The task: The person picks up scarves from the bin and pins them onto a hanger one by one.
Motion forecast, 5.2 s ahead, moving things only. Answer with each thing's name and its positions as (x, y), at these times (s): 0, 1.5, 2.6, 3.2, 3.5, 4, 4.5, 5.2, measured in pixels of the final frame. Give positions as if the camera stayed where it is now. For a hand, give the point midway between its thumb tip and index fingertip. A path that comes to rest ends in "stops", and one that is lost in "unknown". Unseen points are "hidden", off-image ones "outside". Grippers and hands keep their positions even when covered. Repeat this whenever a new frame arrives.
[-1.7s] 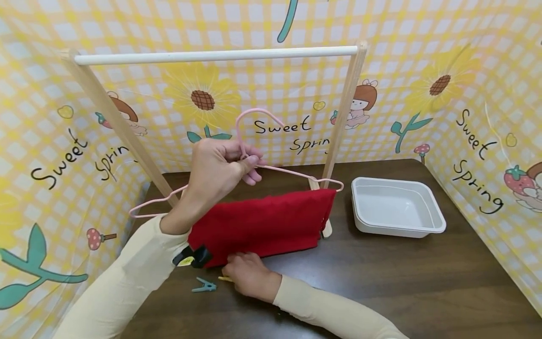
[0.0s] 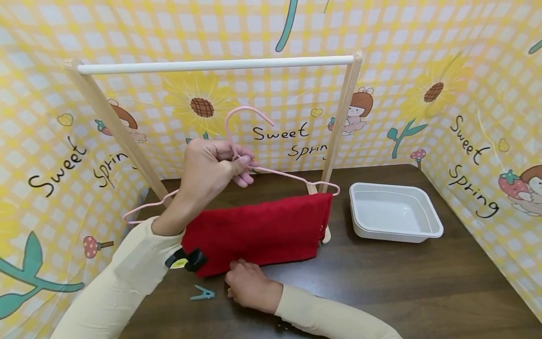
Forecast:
red scarf: (257, 232) (256, 236) (251, 239) (253, 239) (255, 242) stops
yellow clothespin: hidden (268, 261) (324, 204) (322, 198) (322, 201) (316, 199) (317, 196) (319, 192)
right hand: (224, 290) (253, 264) (312, 208) (311, 197) (310, 197) (304, 196) (305, 196) (308, 194)

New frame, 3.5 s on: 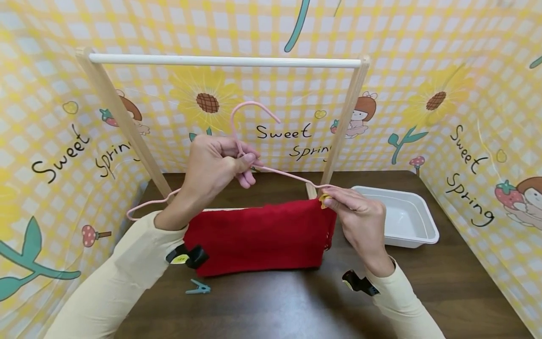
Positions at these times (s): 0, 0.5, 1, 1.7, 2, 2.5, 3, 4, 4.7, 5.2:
right hand: (313, 196) (306, 195) (308, 196) (310, 194) (314, 195) (316, 209) (294, 223) (240, 252) (207, 270) (197, 272)

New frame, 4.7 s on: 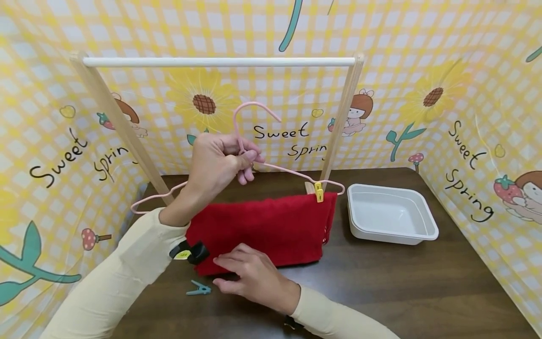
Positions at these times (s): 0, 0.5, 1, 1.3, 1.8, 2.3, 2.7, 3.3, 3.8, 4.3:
right hand: (206, 270) (196, 273) (193, 281) (194, 284) (191, 291) (190, 294) (191, 294) (189, 294) (186, 293) (185, 292)

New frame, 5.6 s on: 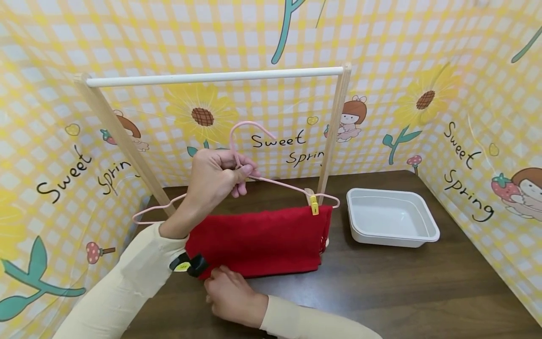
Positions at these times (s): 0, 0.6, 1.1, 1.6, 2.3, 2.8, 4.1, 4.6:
teal clothespin: hidden hidden hidden (231, 272) (234, 262) (238, 256) (231, 227) (223, 220)
right hand: (204, 296) (210, 282) (211, 279) (216, 272) (219, 263) (223, 255) (216, 229) (209, 221)

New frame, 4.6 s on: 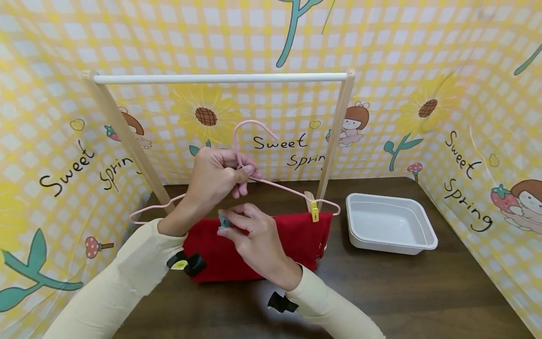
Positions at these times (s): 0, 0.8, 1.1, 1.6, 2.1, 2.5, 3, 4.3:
teal clothespin: (224, 220) (214, 220) (212, 219) hidden hidden hidden (202, 231) (198, 228)
right hand: (210, 221) (201, 218) (199, 216) (191, 220) (196, 222) (200, 218) (204, 221) (208, 227)

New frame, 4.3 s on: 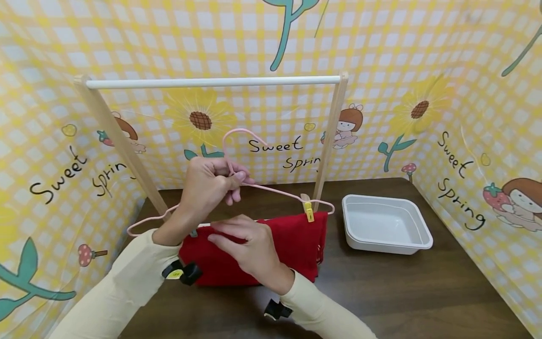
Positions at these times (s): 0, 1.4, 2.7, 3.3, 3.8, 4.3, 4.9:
pink plastic hanger: (235, 181) (214, 180) (187, 168) (177, 164) (171, 162) (164, 160) (156, 159)
red scarf: (254, 251) (242, 253) (223, 243) (216, 237) (211, 239) (204, 238) (198, 236)
yellow clothespin: (309, 212) (295, 205) (272, 189) (264, 183) (259, 181) (253, 178) (246, 176)
teal clothespin: (194, 233) (179, 236) (156, 229) (147, 227) (141, 228) (135, 228) (128, 228)
left hand: (238, 175) (221, 173) (196, 161) (185, 159) (182, 157) (173, 157) (166, 154)
right hand: (204, 231) (254, 240) (299, 216) (312, 206) (316, 201) (317, 196) (319, 187)

